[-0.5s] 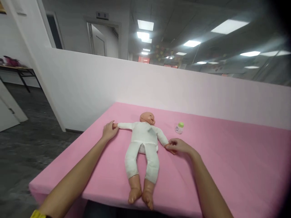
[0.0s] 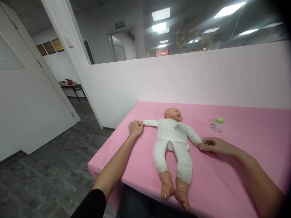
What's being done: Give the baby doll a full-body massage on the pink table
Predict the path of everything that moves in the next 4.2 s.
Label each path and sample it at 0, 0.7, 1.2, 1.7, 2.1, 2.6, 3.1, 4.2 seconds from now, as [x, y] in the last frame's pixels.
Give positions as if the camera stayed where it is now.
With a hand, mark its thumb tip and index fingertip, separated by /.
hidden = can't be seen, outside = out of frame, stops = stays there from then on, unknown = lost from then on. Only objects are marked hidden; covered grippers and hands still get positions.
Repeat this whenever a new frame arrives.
left hand: [143, 123]/[137, 121] [142, 123]/[139, 124] [141, 122]/[139, 123] [142, 120]/[139, 119] [140, 118]/[138, 118] [139, 118]/[138, 118] [139, 118]/[138, 119] [146, 121]/[145, 119]
right hand: [199, 146]/[208, 150] [200, 147]/[211, 146] [200, 148]/[209, 149] [203, 148]/[208, 147] [208, 142]/[206, 140] [211, 138]/[208, 129] [209, 136]/[207, 128] [208, 127]/[207, 122]

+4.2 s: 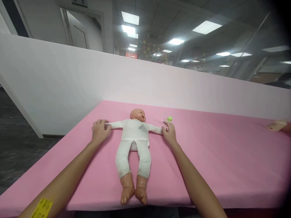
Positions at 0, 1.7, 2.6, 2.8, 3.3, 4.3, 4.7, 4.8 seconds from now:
left hand: [109, 125]/[109, 123] [107, 125]/[107, 123] [125, 136]/[128, 133] [126, 136]/[129, 133] [126, 137]/[129, 134] [134, 113]/[133, 110] stops
right hand: [163, 127]/[162, 123] [166, 127]/[164, 127] [145, 113]/[144, 113] [143, 112]/[142, 113] [137, 111]/[138, 111] [139, 110]/[138, 109] [141, 111]/[140, 110] [141, 111]/[140, 109]

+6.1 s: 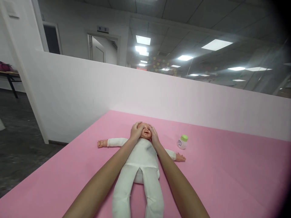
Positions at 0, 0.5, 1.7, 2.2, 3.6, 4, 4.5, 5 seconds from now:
baby doll in white outfit: [142, 162] [142, 162] [142, 162] [142, 163] [140, 160] [138, 158] stops

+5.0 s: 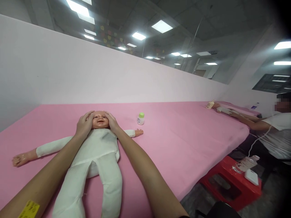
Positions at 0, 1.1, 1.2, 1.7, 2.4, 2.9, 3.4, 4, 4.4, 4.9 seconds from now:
baby doll in white outfit: [94, 156] [93, 156] [93, 156] [94, 156] [95, 155] [96, 156] [96, 156] [98, 157] [99, 157] [101, 157]

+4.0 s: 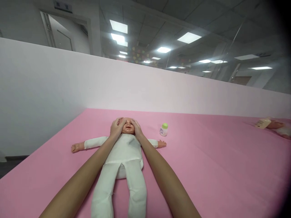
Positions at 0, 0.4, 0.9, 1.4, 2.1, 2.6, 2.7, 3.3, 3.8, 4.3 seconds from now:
left hand: [125, 120]/[124, 118] [123, 119]/[124, 118] [124, 120]/[124, 119] [125, 121]/[125, 119] [124, 120]/[124, 119] [123, 120]/[124, 119] [124, 121]/[124, 118] [129, 131]/[124, 120] [126, 131]/[124, 121] [127, 129]/[124, 120]
right hand: [131, 120]/[130, 119] [132, 120]/[131, 119] [133, 121]/[131, 120] [132, 121]/[131, 120] [132, 121]/[130, 119] [133, 121]/[131, 119] [133, 121]/[131, 119] [129, 128]/[132, 121] stops

